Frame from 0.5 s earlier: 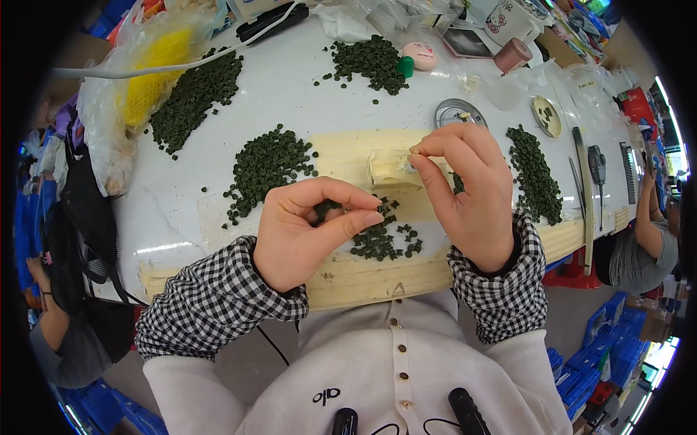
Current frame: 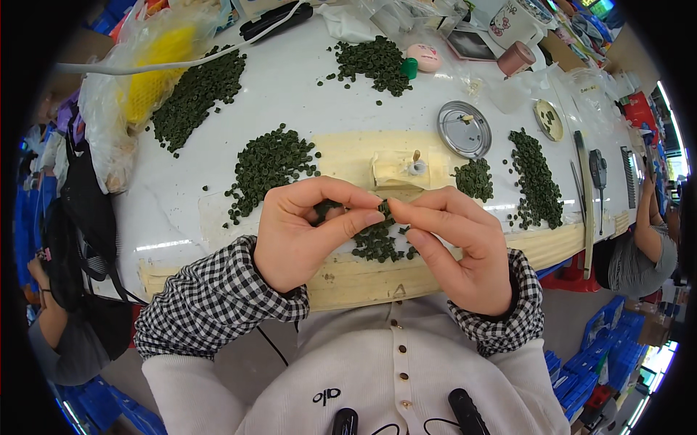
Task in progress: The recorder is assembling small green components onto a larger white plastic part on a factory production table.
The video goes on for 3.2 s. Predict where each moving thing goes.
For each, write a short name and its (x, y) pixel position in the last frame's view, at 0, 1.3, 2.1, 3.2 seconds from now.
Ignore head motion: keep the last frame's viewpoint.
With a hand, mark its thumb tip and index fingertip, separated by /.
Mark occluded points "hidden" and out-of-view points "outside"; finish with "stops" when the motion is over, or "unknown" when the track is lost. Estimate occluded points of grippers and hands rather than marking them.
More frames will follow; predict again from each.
small dark green component: hidden hidden (444, 226) (393, 205)
left hand: (367, 224)/(367, 209) (366, 232)/(364, 225) (358, 205)/(387, 216) (357, 201)/(381, 201)
right hand: (418, 235)/(401, 203) (485, 252)/(490, 226) (455, 229)/(460, 222) (409, 228)/(402, 208)

